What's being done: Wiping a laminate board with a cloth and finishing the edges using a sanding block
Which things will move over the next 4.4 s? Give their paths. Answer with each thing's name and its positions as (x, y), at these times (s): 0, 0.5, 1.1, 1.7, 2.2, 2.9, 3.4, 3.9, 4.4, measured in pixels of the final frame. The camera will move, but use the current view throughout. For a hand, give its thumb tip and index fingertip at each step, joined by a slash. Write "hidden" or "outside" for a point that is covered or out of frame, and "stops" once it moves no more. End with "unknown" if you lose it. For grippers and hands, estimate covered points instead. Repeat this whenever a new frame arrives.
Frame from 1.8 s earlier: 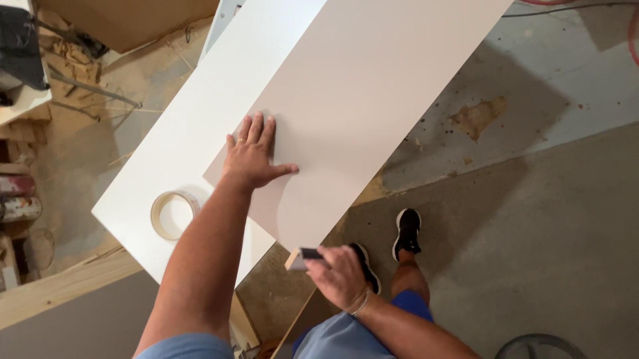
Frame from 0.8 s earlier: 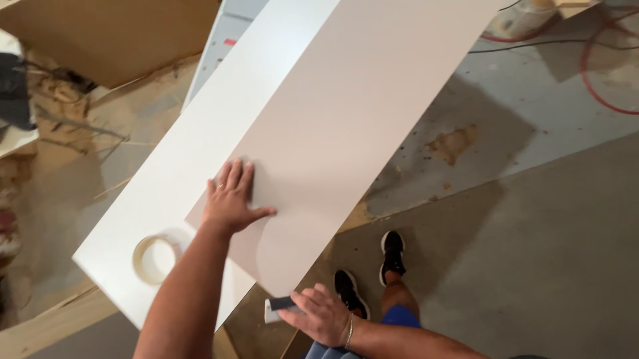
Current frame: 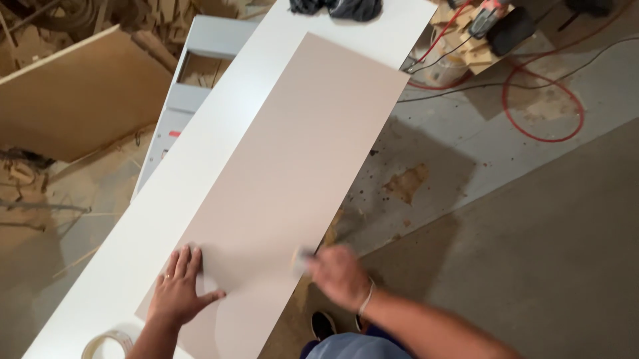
sanding block: (307, 260) (381, 116) (394, 100) (400, 28) stops
dark gray cloth: (336, 7) (336, 7) (336, 7) (333, 6) outside (526, 127) (375, 205) (392, 149) (407, 155)
left hand: (223, 294)/(195, 249) (229, 281)/(198, 233) (275, 215)/(232, 184) (285, 189)/(233, 184) (287, 187)/(235, 183) (285, 199)/(236, 181) (296, 211)/(242, 181) (293, 213)/(242, 183) (290, 210)/(240, 179)
right hand: (318, 256)/(315, 265) (380, 135)/(384, 115) (392, 116)/(397, 97) outside/(381, 4) outside (467, 25)/(444, 54) (359, 172)/(362, 165) (394, 107)/(402, 107) (410, 86)/(415, 89)

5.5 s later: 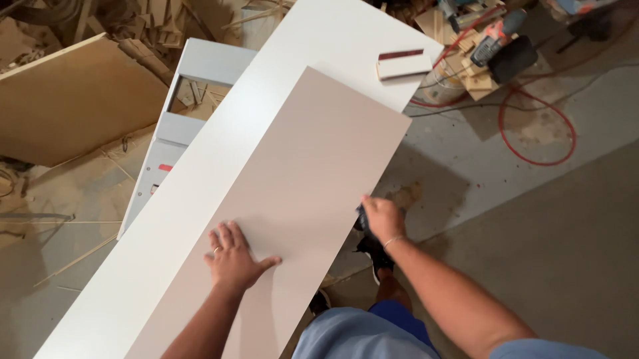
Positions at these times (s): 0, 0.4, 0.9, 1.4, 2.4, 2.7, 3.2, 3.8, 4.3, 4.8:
dark gray cloth: (369, 237) (333, 317) (342, 282) (323, 306) outside outside outside outside outside (312, 345)
left hand: (281, 259)/(231, 223) (262, 291)/(227, 249) (226, 340)/(194, 290) (213, 354)/(190, 295) unknown
right hand: (364, 197)/(367, 215) (339, 265)/(342, 276) (344, 232)/(355, 243) (318, 273)/(334, 281) outside outside outside outside outside outside

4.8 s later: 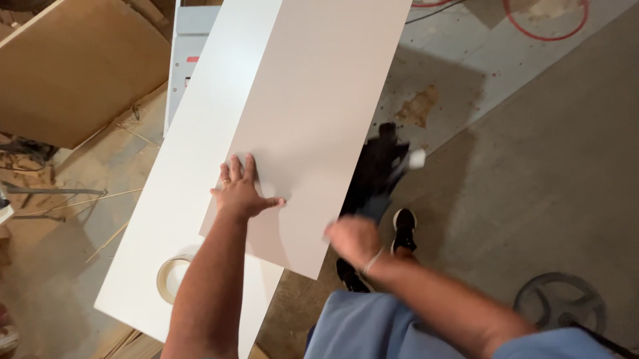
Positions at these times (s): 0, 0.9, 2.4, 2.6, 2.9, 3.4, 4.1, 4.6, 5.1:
beige laminate board: (315, 110) (315, 110) (315, 110) (315, 110) (315, 110) (315, 110) (297, 84) (232, 49) (234, 48)
dark gray cloth: (374, 179) (385, 107) outside outside outside outside stops
right hand: (322, 232)/(336, 238) (367, 86)/(389, 93) outside outside outside outside outside outside outside

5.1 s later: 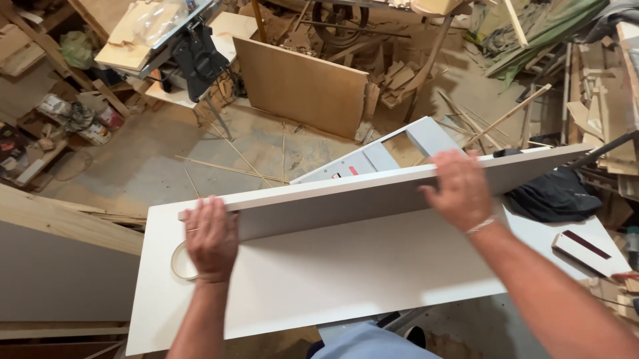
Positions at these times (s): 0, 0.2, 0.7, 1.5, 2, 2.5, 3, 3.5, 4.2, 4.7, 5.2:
beige laminate board: (374, 196) (376, 194) (359, 201) (326, 209) (349, 210) (372, 229) (377, 222) (341, 271) (383, 293) (372, 290) (369, 294)
left hand: (238, 213)/(225, 198) (297, 204)/(291, 188) (256, 202)/(236, 187) (418, 174)/(389, 173) (444, 164)/(412, 167) (454, 187)/(419, 208) (347, 278)/(328, 310) outside/(287, 358) outside (312, 356)/outside (313, 351)/outside
right hand: (419, 186)/(429, 159) (354, 196)/(359, 166) (438, 175)/(452, 148) (494, 236)/(486, 235) (437, 252)/(425, 247) (429, 281)/(417, 283) (458, 327)/(450, 317) (446, 333)/(471, 344) (370, 263)/(398, 270) (353, 237)/(375, 244) (350, 230)/(369, 230)

